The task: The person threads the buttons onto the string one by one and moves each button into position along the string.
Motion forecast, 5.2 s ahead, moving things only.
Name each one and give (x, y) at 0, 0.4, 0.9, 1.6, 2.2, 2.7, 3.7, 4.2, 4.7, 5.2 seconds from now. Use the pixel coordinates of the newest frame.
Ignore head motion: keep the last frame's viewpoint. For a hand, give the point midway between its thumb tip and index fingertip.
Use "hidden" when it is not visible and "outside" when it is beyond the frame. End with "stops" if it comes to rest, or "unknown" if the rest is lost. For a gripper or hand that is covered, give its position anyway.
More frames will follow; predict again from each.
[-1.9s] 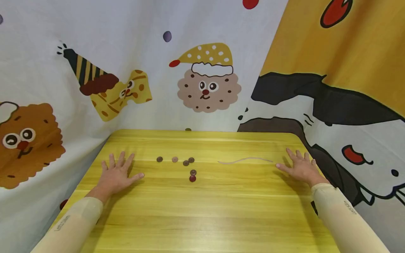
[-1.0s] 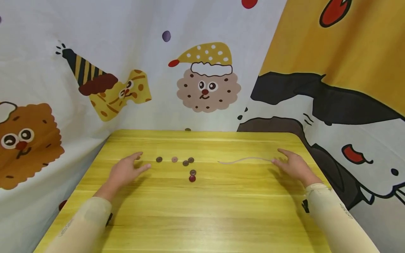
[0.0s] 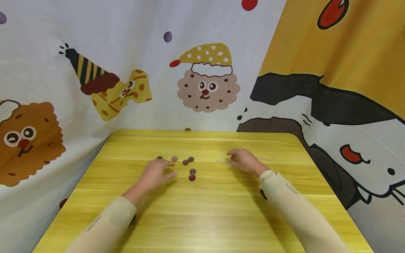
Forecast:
dark red button: (192, 178) (192, 178) (192, 178) (192, 178) (192, 177) (194, 177) (194, 178) (194, 168) (199, 152) (208, 153)
thin pale string: (225, 162) (225, 162) (225, 162) (251, 158) (251, 158) stops
left hand: (176, 171) (182, 173) (192, 179) (194, 179) (195, 179) (195, 179) (196, 179) (194, 168) (199, 153) (207, 153)
right hand: (229, 160) (222, 160) (221, 161) (224, 159) (225, 159) (225, 161) (226, 161) (226, 161) (227, 156) (223, 157)

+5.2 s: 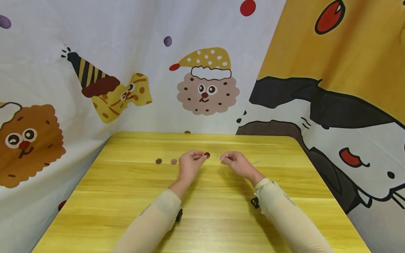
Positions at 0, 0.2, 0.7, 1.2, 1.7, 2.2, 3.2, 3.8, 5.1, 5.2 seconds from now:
dark red button: (207, 155) (207, 155) (208, 156) (210, 156) (212, 157) (212, 157) (213, 158) stops
thin pale string: (252, 163) (252, 164) (248, 164) (246, 164) stops
left hand: (206, 155) (207, 156) (208, 155) (209, 156) (211, 157) (212, 157) (215, 155) (212, 156) stops

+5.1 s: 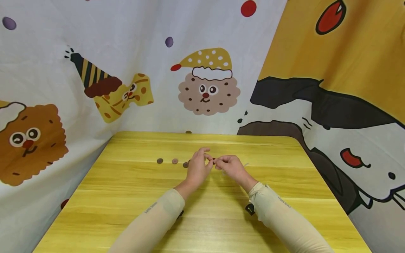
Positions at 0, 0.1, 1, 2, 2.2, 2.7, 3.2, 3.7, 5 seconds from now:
dark red button: (214, 161) (214, 161) (219, 160) (241, 163) (244, 163) (245, 168) (244, 168) (247, 169) (249, 169)
thin pale string: (245, 165) (245, 165) (214, 160) (230, 163) (231, 163) (231, 166) stops
left hand: (213, 155) (212, 155) (209, 155) (204, 157) (205, 158) (206, 158) (205, 158) (204, 158) (208, 156)
right hand: (216, 163) (216, 163) (222, 161) (245, 165) (248, 165) (253, 165) (243, 166) (246, 170) (214, 162)

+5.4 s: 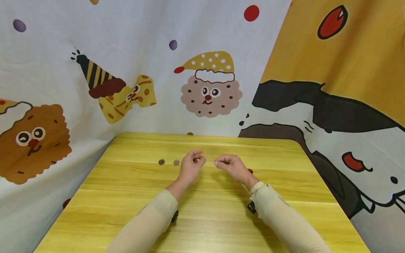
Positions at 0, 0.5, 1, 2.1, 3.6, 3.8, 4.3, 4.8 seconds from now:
brown button: hidden (194, 175) (194, 174) (193, 174) (198, 160) (199, 156) (204, 155) (206, 156)
thin pale string: (236, 169) (254, 172) (254, 172) (216, 161) (218, 160) (217, 158) (214, 158) (212, 160)
left hand: (205, 156) (196, 169) (195, 176) (196, 177) (199, 161) (200, 156) (204, 156) (205, 156)

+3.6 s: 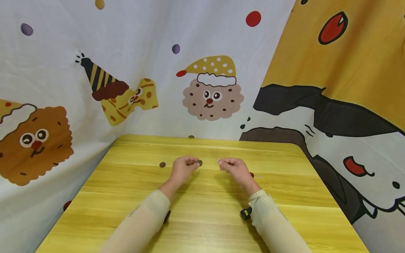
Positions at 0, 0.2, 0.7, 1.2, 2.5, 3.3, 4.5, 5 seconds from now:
brown button: (199, 163) (201, 158) (206, 158) (208, 158) (210, 160) stops
left hand: (200, 163) (201, 159) (206, 158) (207, 159) (210, 162) stops

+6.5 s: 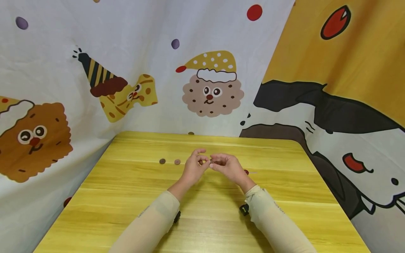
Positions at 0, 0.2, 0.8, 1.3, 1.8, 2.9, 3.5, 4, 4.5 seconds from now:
brown button: (211, 161) (212, 162) (222, 166) (237, 168) (243, 171) hidden (247, 171) stops
thin pale string: (212, 164) (212, 164) (216, 166) (228, 166) (231, 167) (231, 168) (234, 169) stops
right hand: (211, 163) (212, 164) (221, 169) (237, 170) (243, 173) (236, 165) (208, 165) (209, 166) (213, 165)

